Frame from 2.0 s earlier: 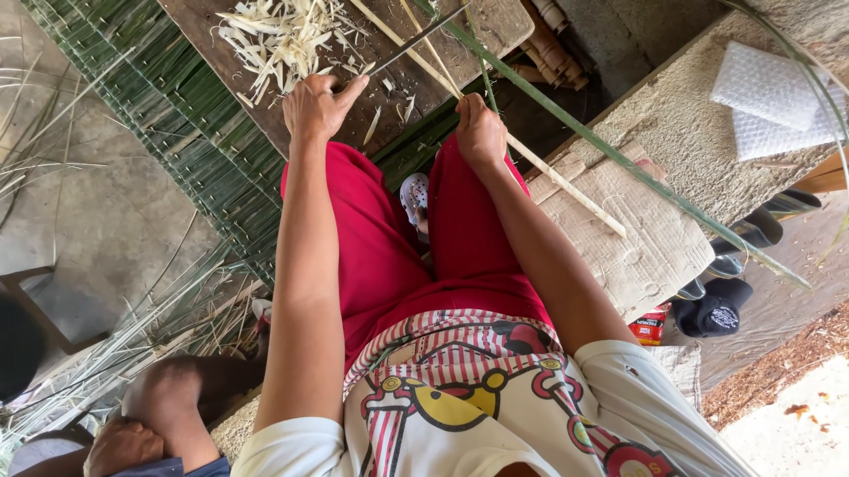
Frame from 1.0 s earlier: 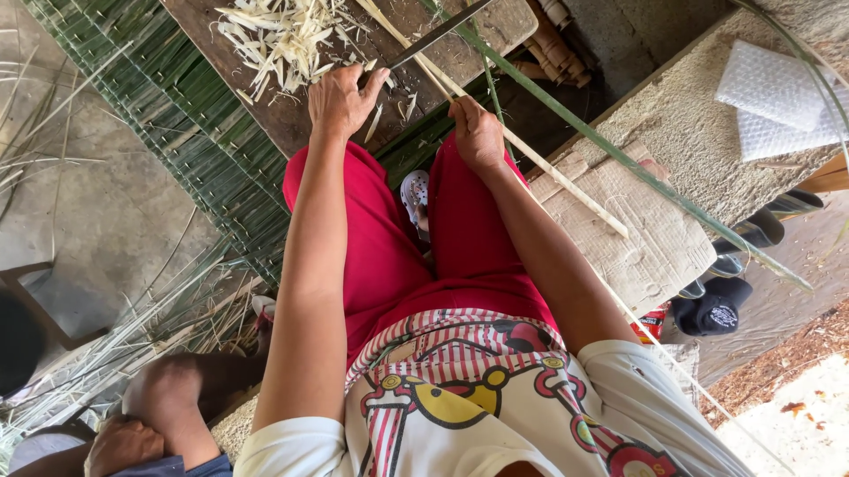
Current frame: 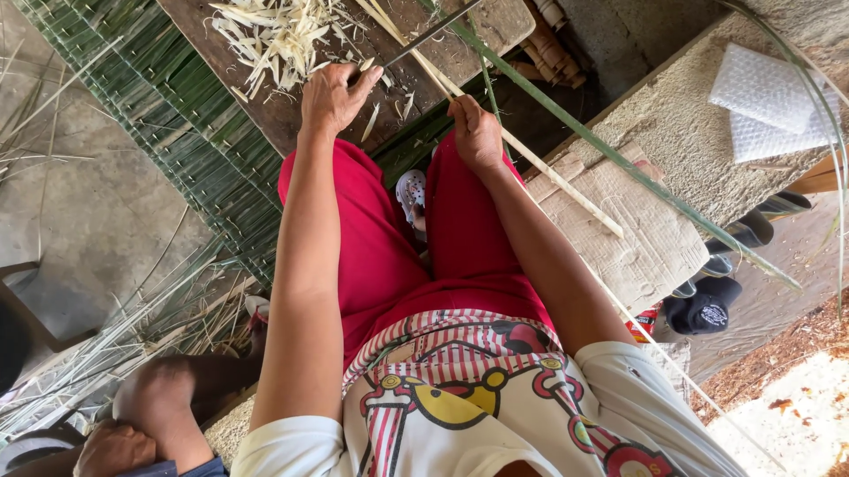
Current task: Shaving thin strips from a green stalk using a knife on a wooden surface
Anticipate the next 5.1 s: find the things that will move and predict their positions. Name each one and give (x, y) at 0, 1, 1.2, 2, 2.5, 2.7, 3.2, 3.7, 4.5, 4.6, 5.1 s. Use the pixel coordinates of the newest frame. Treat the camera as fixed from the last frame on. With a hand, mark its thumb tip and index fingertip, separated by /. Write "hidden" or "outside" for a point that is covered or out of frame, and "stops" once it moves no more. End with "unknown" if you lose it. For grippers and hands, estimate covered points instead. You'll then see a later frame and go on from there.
long metal knife: (417, 42) (418, 44) (375, 41) (338, 19) (430, 56) (429, 56) (432, 58) (416, 50) (432, 60) (430, 61) (407, 54)
left hand: (381, 70)/(354, 97) (380, 70)/(346, 98) (357, 50)/(341, 86) (326, 41)/(313, 78) (381, 83)/(345, 108) (382, 79)/(347, 104) (382, 78)/(351, 98) (371, 82)/(337, 107) (385, 86)/(353, 109) (385, 85)/(352, 109) (370, 78)/(336, 102)

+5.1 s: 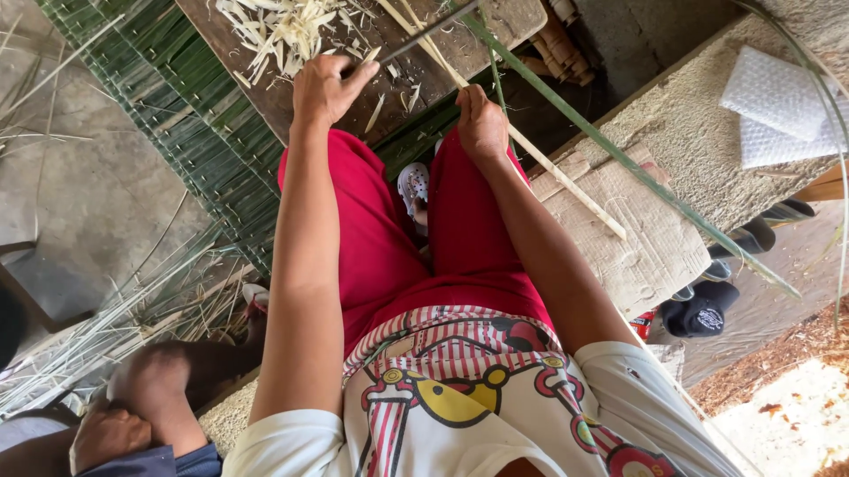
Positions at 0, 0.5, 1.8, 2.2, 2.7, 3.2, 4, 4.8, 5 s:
long metal knife: (414, 40) (410, 35) (432, 43) (424, 37) (422, 40) (420, 44) (428, 41) (396, 32) (331, 19)
left hand: (376, 64)/(339, 87) (378, 56)/(351, 81) (383, 62)/(347, 87) (379, 58)/(343, 84) (349, 33)/(329, 73) (377, 69)/(344, 90) (379, 64)/(340, 88) (366, 48)/(338, 78) (324, 31)/(309, 68)

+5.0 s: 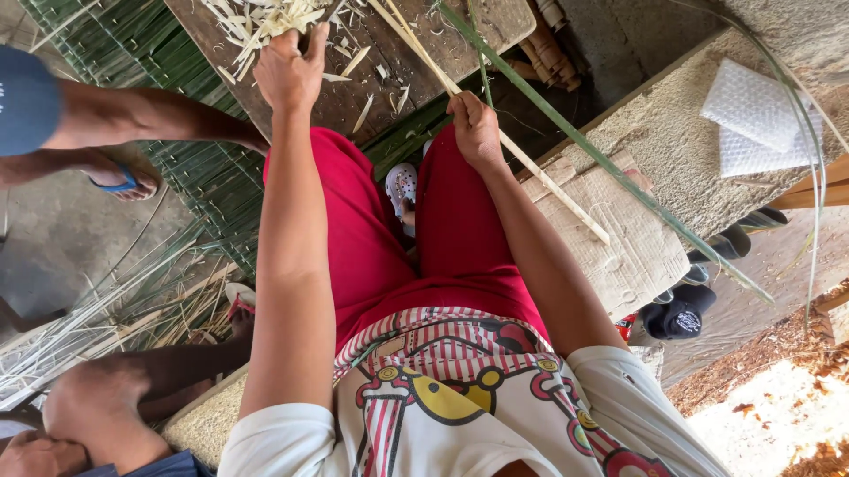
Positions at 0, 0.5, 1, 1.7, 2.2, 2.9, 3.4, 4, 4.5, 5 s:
long metal knife: (332, 11) (411, 33) (406, 32) (417, 30) (413, 37) (387, 3) outside (448, 16) outside (401, 21)
thin pale stalk strip: (444, 85) (443, 84) (443, 81) (445, 83) (444, 82) (443, 83) (441, 83) (440, 92) (471, 126) (449, 115)
left hand: (323, 23)/(307, 59) (368, 55)/(332, 82) (367, 53)/(327, 79) (369, 57)/(327, 83) (366, 62)/(327, 86) (342, 35)/(320, 55) (335, 28)/(334, 66) (435, 80)/(426, 92) (433, 63)/(416, 84) (409, 66)/(399, 89)
right hand: (455, 103)/(449, 112) (454, 105)/(450, 111) (455, 103)/(451, 108) (453, 102)/(450, 107) (453, 105)/(449, 107) (453, 104)/(447, 104) (451, 106)/(448, 109) (446, 104)/(444, 112) (508, 126)/(489, 151) (480, 151)/(471, 164)

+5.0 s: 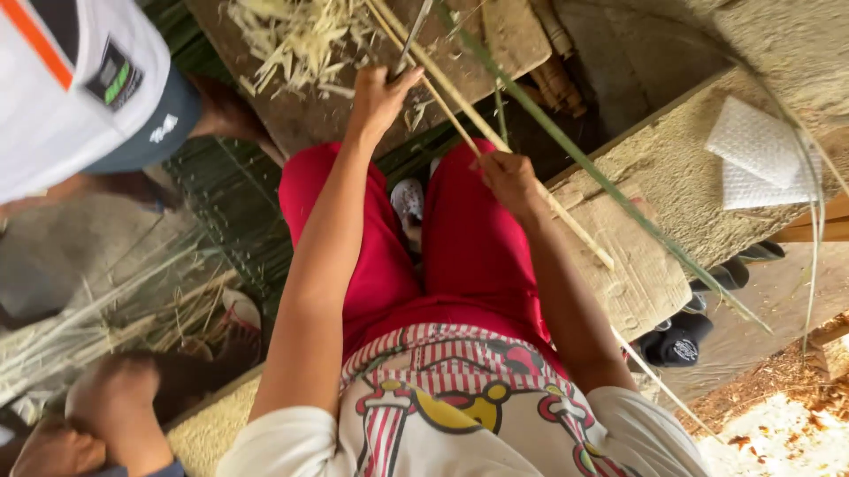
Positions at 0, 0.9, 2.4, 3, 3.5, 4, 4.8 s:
long metal knife: (415, 29) (426, 45) (436, 48) stops
thin pale stalk strip: (455, 122) (468, 122) stops
left hand: (420, 72)/(409, 94) (393, 73)/(367, 105) (398, 76)/(369, 104) (394, 72)/(367, 103) (395, 73)/(366, 102) (395, 72)/(368, 102) (399, 67)/(370, 98)
right hand: (483, 159)/(474, 171) (482, 140)/(483, 147) (483, 140)/(485, 149) (483, 139)/(483, 145) (483, 140)/(483, 145) (483, 141)/(484, 144) (481, 145)/(479, 153)

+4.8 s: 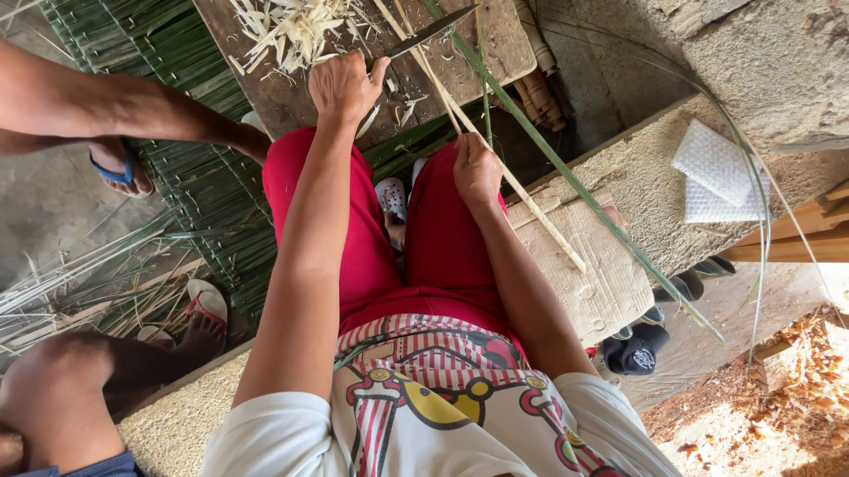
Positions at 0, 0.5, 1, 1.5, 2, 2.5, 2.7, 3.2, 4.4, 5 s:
long metal knife: (422, 36) (413, 29) (422, 34) (386, 26) (429, 40) (438, 43) (452, 35) (446, 60) (436, 51) (414, 41)
thin pale stalk strip: (454, 122) (456, 120) (456, 123) (456, 123) (447, 126) (433, 103) (447, 102) (449, 99) (447, 99) (445, 105)
left hand: (385, 56)/(354, 85) (376, 53)/(345, 80) (379, 57)/(349, 82) (366, 40)/(337, 70) (425, 84)/(414, 96) (428, 89)/(417, 100) (404, 68)/(366, 92) (400, 83)/(361, 102) (395, 72)/(359, 97) (385, 53)/(353, 81)
right hand: (463, 140)/(461, 147) (464, 138)/(465, 142) (464, 141)/(463, 147) (464, 140)/(463, 152) (461, 154)/(459, 153) (440, 118)/(430, 122) (454, 121)/(451, 122) (458, 114)/(457, 121) (456, 117)/(454, 122) (452, 119)/(453, 123)

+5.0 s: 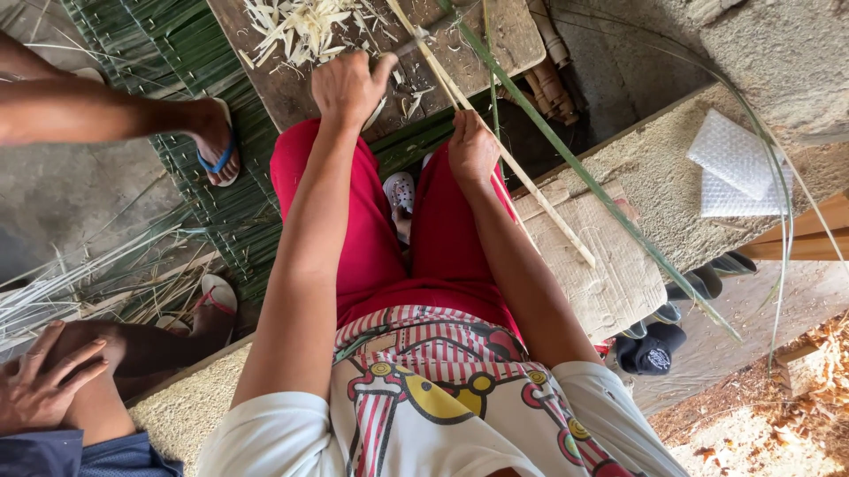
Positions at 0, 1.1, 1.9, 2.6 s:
long metal knife: (422, 38) (440, 44) (441, 40) (415, 28)

